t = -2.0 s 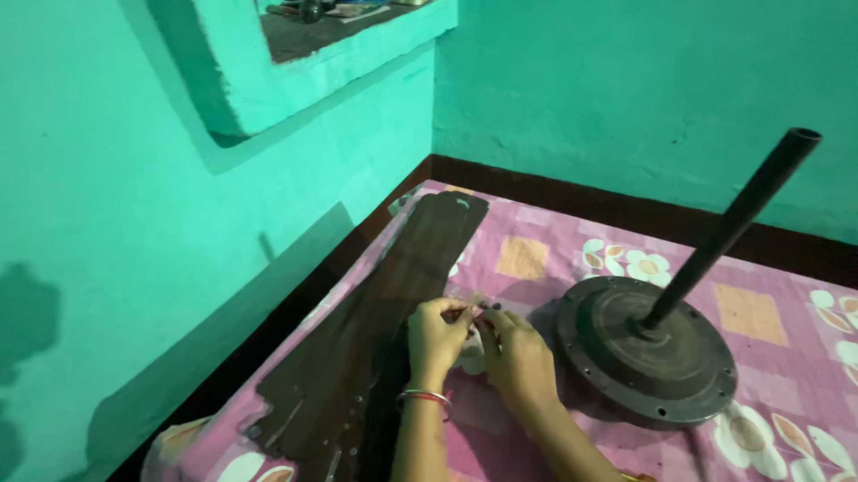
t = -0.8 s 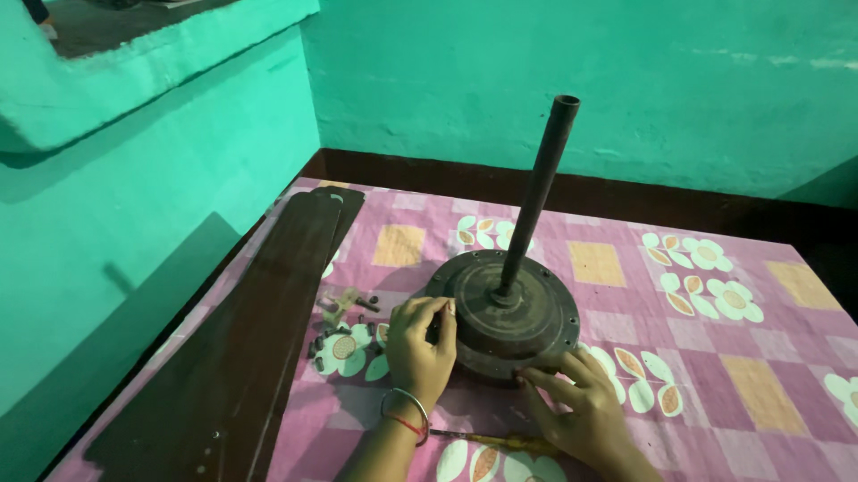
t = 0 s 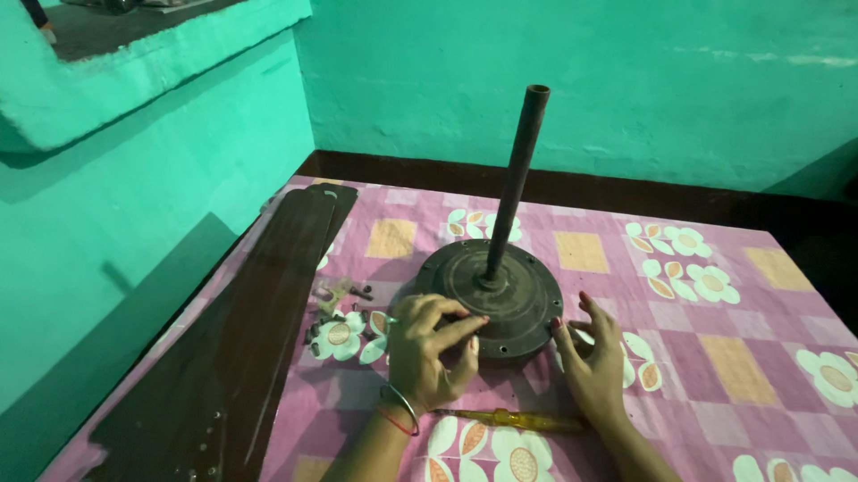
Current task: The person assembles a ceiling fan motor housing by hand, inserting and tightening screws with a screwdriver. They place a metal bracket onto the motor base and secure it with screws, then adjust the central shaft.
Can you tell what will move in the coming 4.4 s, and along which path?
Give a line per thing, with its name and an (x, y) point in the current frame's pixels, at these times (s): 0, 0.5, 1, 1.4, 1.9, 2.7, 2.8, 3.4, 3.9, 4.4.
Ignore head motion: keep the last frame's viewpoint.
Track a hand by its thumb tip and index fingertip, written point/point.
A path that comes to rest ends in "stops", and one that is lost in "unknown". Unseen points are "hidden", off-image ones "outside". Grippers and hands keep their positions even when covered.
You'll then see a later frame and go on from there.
left hand: (471, 342)/(478, 320) (487, 375)/(501, 348) (496, 377)/(503, 352) (498, 376)/(503, 353) (368, 289)/(368, 277) (304, 323)/(298, 321) (305, 324)/(295, 323) (302, 345)/(295, 341) (319, 324)/(328, 315) (323, 318)/(332, 307)
right hand: (559, 327)/(582, 294) (557, 328)/(564, 302) (556, 327)/(564, 303) (556, 328)/(563, 305) (554, 330)/(559, 306) (434, 393)/(425, 370) (389, 394)/(380, 368) (316, 348)/(317, 338) (344, 329)/(339, 321) (348, 327)/(339, 322)

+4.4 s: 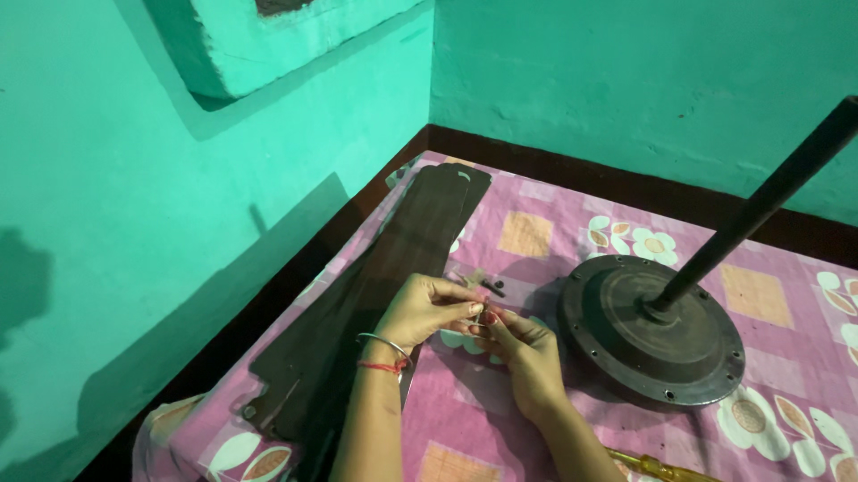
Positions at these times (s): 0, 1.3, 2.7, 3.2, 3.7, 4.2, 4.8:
small metal screw: (483, 316) (523, 292) (697, 379) (704, 384) (696, 383) stops
left hand: (475, 306)/(482, 296) (515, 300)/(521, 291) (693, 386)/(695, 370) (699, 389)/(704, 377) (691, 389)/(696, 378) (695, 392)/(699, 383) (706, 431)/(698, 423)
right hand: (494, 319)/(482, 311) (633, 345)/(635, 330) (731, 356)/(726, 342) stops

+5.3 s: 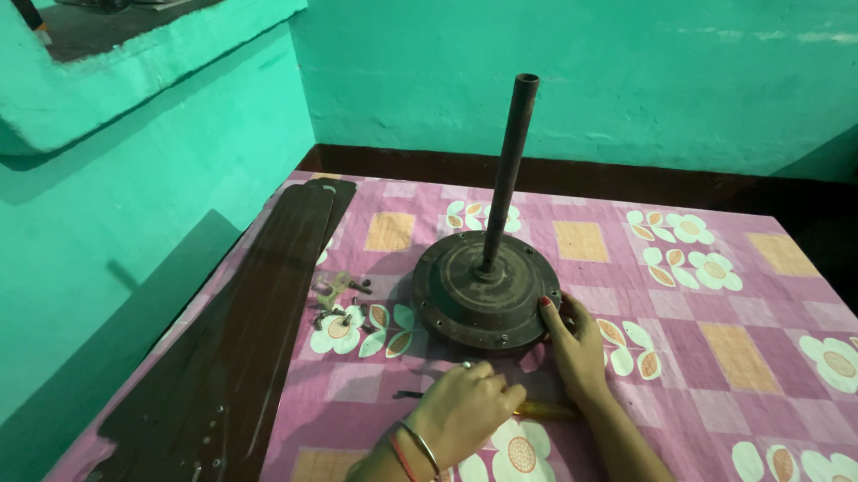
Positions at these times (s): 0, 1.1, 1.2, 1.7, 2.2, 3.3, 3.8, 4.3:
yellow-handled screwdriver: (499, 406) (509, 247) (512, 248) (516, 254) (519, 258) stops
left hand: (500, 408)/(504, 403) (520, 253)/(502, 152) (525, 256)/(509, 155) (533, 257)/(519, 166) (536, 261)/(525, 171) (538, 250)/(535, 174) (544, 245)/(530, 170) (540, 243)/(528, 167)
right hand: (545, 305)/(547, 293) (510, 346)/(509, 329) (509, 348)/(509, 328) (505, 350)/(506, 331) (506, 350)/(510, 332) (504, 352)/(504, 327) (504, 348)/(504, 327) (508, 344)/(509, 324)

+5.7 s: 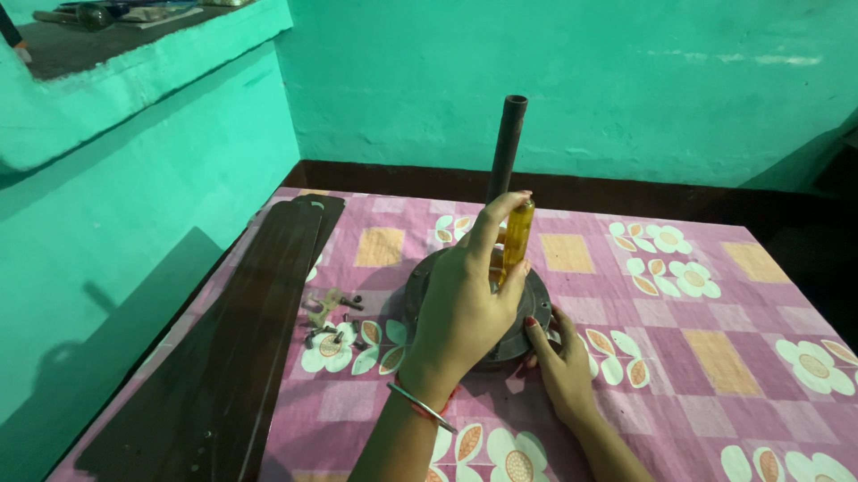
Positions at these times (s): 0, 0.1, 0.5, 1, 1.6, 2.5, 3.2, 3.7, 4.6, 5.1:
right hand: (531, 326)/(540, 304) (531, 326)/(540, 304) (532, 325)/(540, 305) (531, 325)/(540, 302) (531, 324)/(539, 304) (532, 325)/(540, 304) (532, 324)/(540, 303) (531, 325)/(539, 303) (532, 325)/(540, 304) (535, 323)/(532, 320)

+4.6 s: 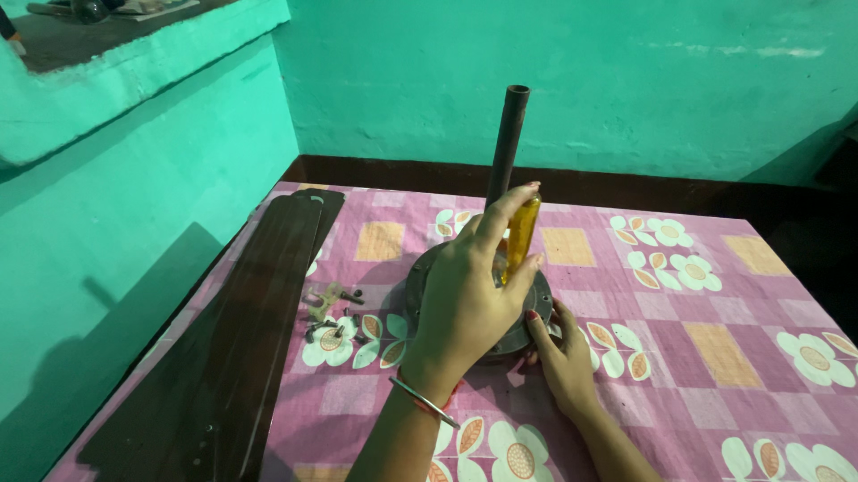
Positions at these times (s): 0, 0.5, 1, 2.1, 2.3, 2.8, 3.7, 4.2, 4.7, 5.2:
right hand: (533, 320)/(541, 298) (536, 317)/(532, 314) (533, 319)/(524, 326) (536, 321)/(532, 325) (533, 321)/(526, 328) (534, 320)/(525, 328) (534, 320)/(526, 327) (533, 320)/(526, 327) (523, 332)/(542, 311) (502, 361)/(500, 337)

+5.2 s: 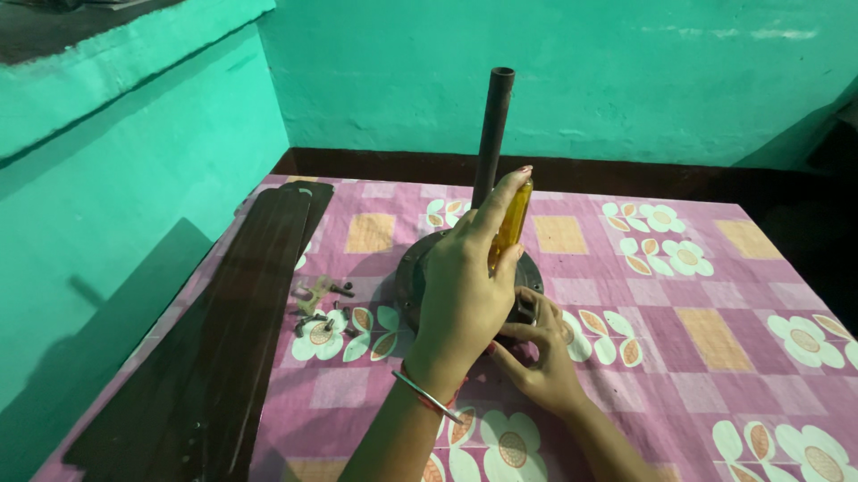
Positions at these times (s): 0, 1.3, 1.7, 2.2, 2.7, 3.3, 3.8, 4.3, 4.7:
yellow-handled screwdriver: (501, 256) (492, 252) (494, 255) (492, 254) (495, 254) (468, 359) (482, 392) stops
left hand: (520, 248)/(519, 167) (511, 243)/(498, 164) (521, 250)/(503, 169) (514, 246)/(500, 165) (519, 246)/(503, 160) (480, 363)/(508, 344) (522, 371)/(525, 370) (464, 299)/(458, 298) (404, 265)/(395, 270)
right hand: (490, 352)/(488, 328) (488, 351)/(486, 331) (487, 350)/(487, 329) (488, 352)/(485, 331) (488, 352)/(486, 331) (541, 309)/(533, 302) (543, 304)/(545, 292) (543, 304)/(536, 296) (529, 308)/(532, 297)

